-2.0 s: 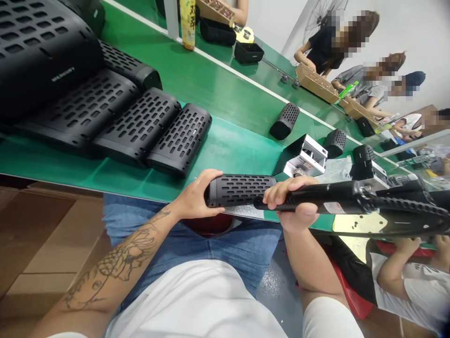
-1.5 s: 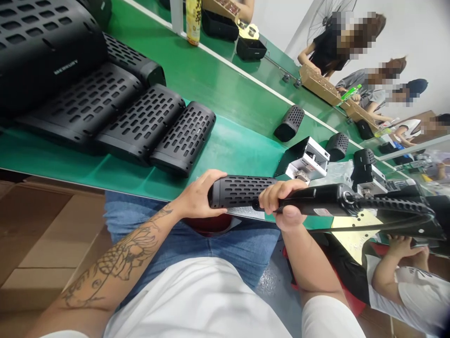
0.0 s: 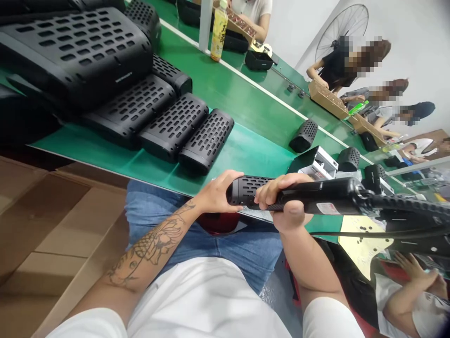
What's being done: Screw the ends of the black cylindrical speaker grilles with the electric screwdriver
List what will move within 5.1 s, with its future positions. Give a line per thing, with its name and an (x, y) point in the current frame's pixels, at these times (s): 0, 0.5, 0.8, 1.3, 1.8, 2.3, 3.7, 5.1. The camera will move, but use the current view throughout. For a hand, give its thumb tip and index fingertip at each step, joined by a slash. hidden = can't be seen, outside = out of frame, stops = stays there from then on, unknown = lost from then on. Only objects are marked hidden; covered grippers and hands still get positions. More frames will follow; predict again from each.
black electric screwdriver: (316, 197) (292, 200) (291, 199) (381, 179) (368, 181) (371, 207) (357, 173) (318, 200)
black cylindrical speaker: (253, 191) (251, 191) (248, 190) (261, 197) (259, 186) (258, 187) (265, 187) (260, 191)
left hand: (241, 208)/(244, 175) (241, 208)/(245, 177) (241, 208)/(244, 175) (242, 247)/(259, 227) (248, 200)/(266, 178) (251, 203)/(266, 178) (257, 203)/(267, 179) (236, 204)/(241, 172)
right hand: (290, 202)/(280, 187) (258, 212)/(263, 202) (254, 210)/(260, 198) (367, 166)/(359, 170) (358, 170)/(351, 175) (346, 204)/(337, 198) (349, 160)/(344, 169) (280, 205)/(282, 201)

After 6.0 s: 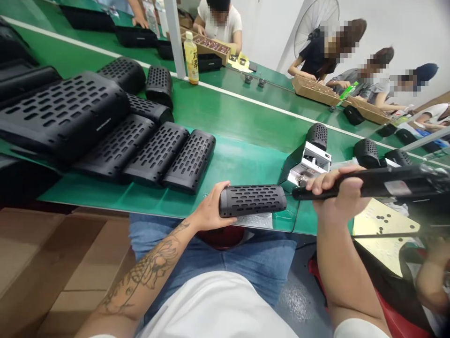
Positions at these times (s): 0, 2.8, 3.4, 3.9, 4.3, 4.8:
black electric screwdriver: (366, 184) (354, 186) (344, 169) (384, 228) (347, 212) (331, 217)
black cylindrical speaker: (252, 201) (263, 118) stops
black cylindrical speaker: (160, 85) (223, 77) (251, 206) stops
left hand: (233, 219)/(230, 184) (216, 106)/(208, 86) (219, 217)/(245, 200) (226, 219)/(225, 187) (226, 222)/(227, 187) (227, 223)/(230, 191)
right hand: (354, 177)/(341, 174) (349, 176)/(348, 176) (341, 160)/(331, 165) (392, 244)/(353, 211) (341, 222)/(318, 209) (314, 236)/(302, 216)

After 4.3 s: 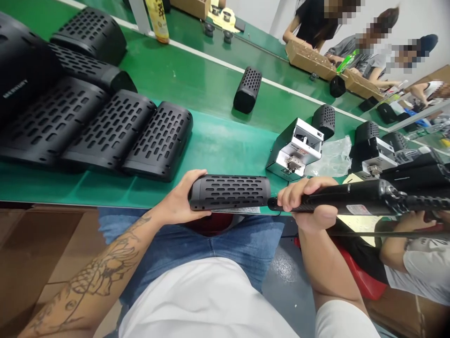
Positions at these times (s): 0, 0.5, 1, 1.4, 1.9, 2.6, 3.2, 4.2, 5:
black electric screwdriver: (341, 199) (323, 206) (331, 205) (339, 147) (337, 214) (289, 205) (362, 152) (239, 204) (225, 217)
left hand: (209, 210)/(207, 172) (210, 211)/(210, 176) (209, 209)/(208, 175) (213, 208)/(210, 172) (215, 210)/(211, 172) (217, 210)/(213, 175) (216, 208)/(210, 174) (221, 211)/(214, 174) (224, 209)/(217, 175)
right hand: (334, 212)/(307, 195) (301, 228)/(288, 204) (321, 218)/(301, 199) (334, 132)/(325, 145) (339, 227)/(304, 198) (255, 224)/(258, 207) (354, 141)/(340, 148) (202, 227)/(216, 203) (181, 236)/(207, 217)

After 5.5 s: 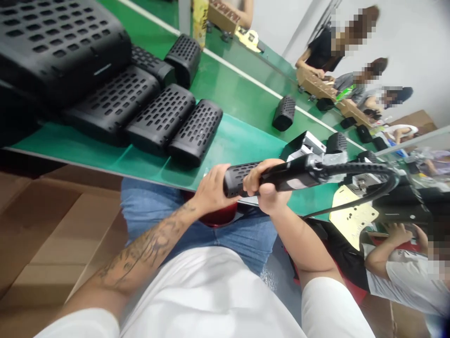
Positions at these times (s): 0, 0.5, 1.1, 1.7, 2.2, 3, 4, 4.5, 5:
black electric screwdriver: (288, 176) (343, 151) (361, 176) (334, 175) (331, 171) (366, 173) (345, 193) (353, 219) (348, 220)
left hand: (239, 198)/(230, 166) (248, 202)/(273, 192) (249, 189)/(260, 162) (250, 189)/(261, 163) (250, 190)/(260, 163) (231, 198)/(230, 158) (244, 205)/(248, 189) (259, 205)/(261, 206) (259, 208)/(261, 209)
right hand: (273, 187)/(268, 171) (344, 142)/(335, 152) (351, 175)/(336, 168) (311, 174)/(309, 175) (317, 174)/(310, 173) (368, 172)/(343, 163) (351, 224)/(332, 189) (338, 259)/(347, 220) (331, 251)/(334, 219)

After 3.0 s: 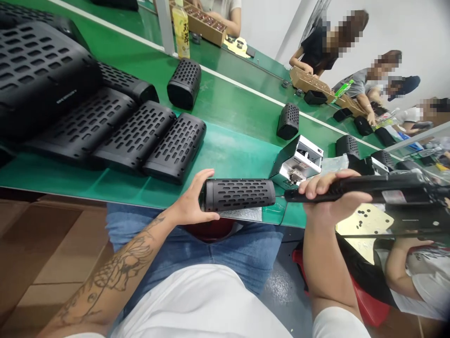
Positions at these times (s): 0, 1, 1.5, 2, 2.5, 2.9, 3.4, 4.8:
black electric screwdriver: (362, 191) (325, 234) (336, 276) (331, 273) (325, 268) (301, 209) (296, 209) (348, 176)
left hand: (218, 216)/(214, 173) (228, 227)/(229, 211) (242, 229)/(245, 229) (242, 232)/(245, 233) (241, 234)/(247, 218) (221, 213)/(219, 177) (223, 216)/(220, 180) (221, 212)/(222, 178)
right hand: (363, 191)/(334, 177) (329, 291)/(312, 223) outside/(330, 273) (307, 324)/(314, 268) (314, 327)/(310, 257) (290, 225)/(273, 203) (262, 221)/(264, 201) (360, 173)/(336, 167)

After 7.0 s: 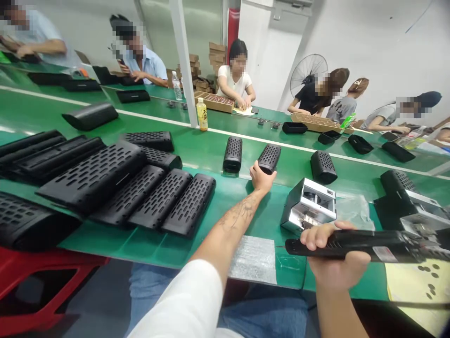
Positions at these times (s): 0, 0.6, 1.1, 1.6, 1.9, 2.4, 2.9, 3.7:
black electric screwdriver: (355, 245) (359, 214) (366, 236) (347, 280) (331, 274) (328, 285) (351, 210) (303, 285)
black cylindrical speaker: (233, 154) (236, 152) (247, 245) (243, 251) stops
left hand: (276, 173)/(258, 160) (242, 163)/(223, 155) (228, 261)/(225, 225) (223, 267)/(226, 231) (223, 267)/(227, 231) (223, 270)/(227, 232) (223, 266)/(226, 231) (230, 270)/(231, 232)
right hand: (368, 255)/(338, 229) (352, 214)/(342, 207) (369, 237)/(351, 222) (346, 302)/(319, 258) (321, 291)/(307, 265) (302, 297)/(297, 278) (345, 200)/(341, 204) (288, 303)/(281, 265)

